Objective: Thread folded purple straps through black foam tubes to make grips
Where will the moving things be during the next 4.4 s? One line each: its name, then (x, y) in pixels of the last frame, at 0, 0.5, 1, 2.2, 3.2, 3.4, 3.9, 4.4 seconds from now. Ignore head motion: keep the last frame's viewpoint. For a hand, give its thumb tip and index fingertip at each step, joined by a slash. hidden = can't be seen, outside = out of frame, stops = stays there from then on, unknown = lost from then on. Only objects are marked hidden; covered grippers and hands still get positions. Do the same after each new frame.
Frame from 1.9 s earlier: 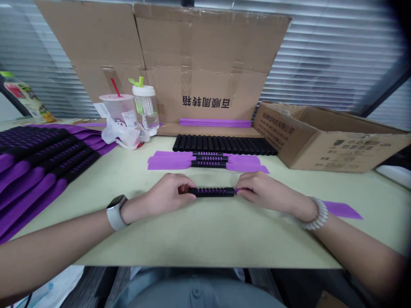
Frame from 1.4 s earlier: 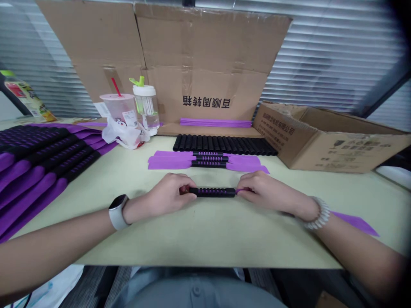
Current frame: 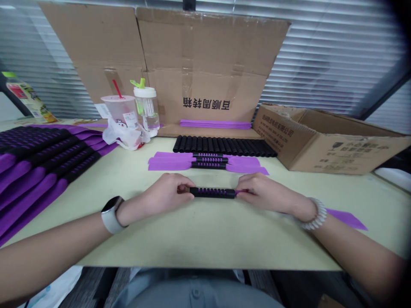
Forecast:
black foam tube: (213, 192) (212, 193) (211, 191) (215, 183) (223, 172) (216, 182) (216, 182) (213, 190)
purple strap: (276, 204) (275, 204) (275, 203) (259, 192) (234, 173) (231, 183) (215, 182) (211, 190)
right hand: (238, 194)/(242, 203) (236, 192)/(242, 203) (235, 192)/(239, 201) (231, 186)/(225, 182) (238, 177)/(232, 171) (233, 185)/(226, 180) (234, 186)/(226, 178) (229, 192)/(225, 186)

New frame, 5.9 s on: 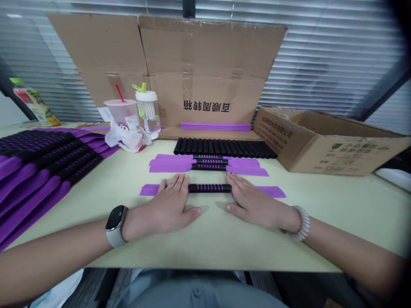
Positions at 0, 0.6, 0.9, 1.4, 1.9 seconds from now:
black foam tube: (210, 188) (210, 188) (207, 182) stops
purple strap: (211, 188) (210, 188) (207, 182) (209, 178) (209, 179)
left hand: (200, 209)/(188, 178) (182, 191)/(177, 191) (176, 179)/(159, 181) (174, 170)/(156, 179) (185, 179)/(185, 172)
right hand: (226, 207)/(223, 176) (231, 192)/(231, 191) (240, 174)/(253, 187) (249, 167)/(264, 181) (236, 182)/(231, 178)

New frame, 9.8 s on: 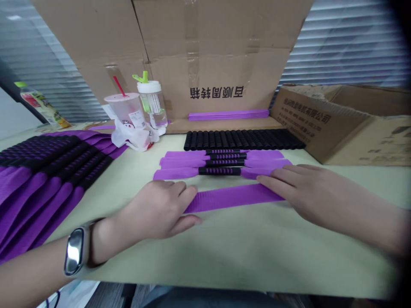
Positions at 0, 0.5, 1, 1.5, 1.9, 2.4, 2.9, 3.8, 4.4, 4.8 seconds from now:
purple strap: (234, 197) (249, 212) (269, 220) (272, 222) (259, 206) (273, 215) (274, 221) (274, 201) (278, 203) (283, 208)
left hand: (199, 217)/(189, 199) (212, 223)/(203, 209) (222, 224)/(218, 213) (223, 228)/(215, 225) (213, 201)/(199, 203) (226, 219)/(215, 213) (226, 224)/(214, 221) (214, 210)/(217, 195) (216, 212)/(222, 203) (210, 210)/(220, 201)
right hand: (288, 187)/(255, 181) (256, 228)/(239, 208) (237, 228)/(231, 219) (233, 228)/(239, 227) (237, 201)/(246, 206) (229, 224)/(232, 215) (230, 231)/(240, 224) (249, 217)/(238, 203) (242, 219)/(233, 203) (244, 217)/(230, 203)

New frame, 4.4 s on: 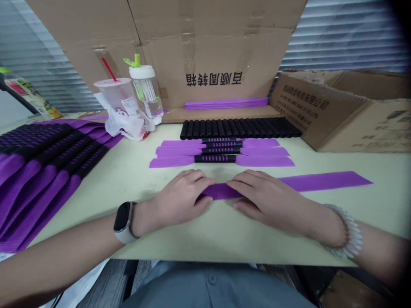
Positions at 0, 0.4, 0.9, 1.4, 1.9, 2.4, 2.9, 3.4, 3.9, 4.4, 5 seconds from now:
purple strap: (270, 186) (274, 191) (252, 180) (269, 193) (265, 198) (255, 203) (245, 194) (241, 190) (236, 186) (231, 176) (214, 198)
left hand: (210, 196)/(216, 187) (205, 194)/(215, 186) (204, 199)/(214, 187) (216, 207)/(211, 201) (229, 221)/(211, 222) (241, 248)/(202, 227) (232, 217)/(199, 219) (226, 211)/(195, 216) (217, 201)/(188, 211) (208, 187)/(176, 195) (228, 220)/(224, 187)
right hand: (235, 202)/(227, 188) (237, 200)/(224, 188) (236, 196)/(227, 188) (231, 204)/(234, 207) (225, 219)/(236, 221) (231, 212)/(246, 211) (245, 179)/(262, 184) (255, 161)/(273, 172) (260, 158)/(282, 167) (273, 148)/(295, 157) (226, 200)/(235, 201)

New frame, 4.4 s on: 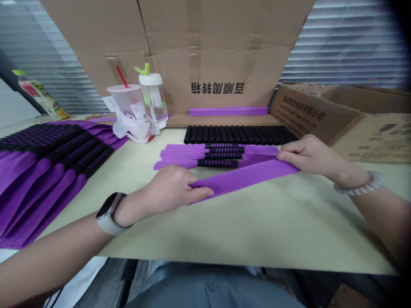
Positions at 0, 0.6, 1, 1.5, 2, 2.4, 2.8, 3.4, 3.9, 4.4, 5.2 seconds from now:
purple strap: (234, 180) (218, 200) (220, 212) (229, 209) (229, 201) (228, 191) (229, 184) (231, 173) (231, 169) (231, 161) (234, 152)
left hand: (212, 190)/(182, 196) (232, 223)/(227, 191) (239, 224)/(219, 212) (225, 206)/(221, 199) (214, 191)/(208, 190) (204, 179)/(197, 182) (198, 173)/(193, 176) (195, 167)/(187, 171) (195, 166)/(185, 172) (188, 158)/(178, 163) (176, 145)/(163, 151)
right hand: (274, 154)/(295, 164) (230, 203)/(238, 205) (230, 209)/(227, 211) (236, 204)/(228, 197) (243, 193)/(234, 192) (249, 182)/(239, 182) (253, 172)/(245, 173) (267, 154)/(259, 158) (271, 149)/(266, 154) (278, 144)/(275, 149) (299, 135)/(297, 139)

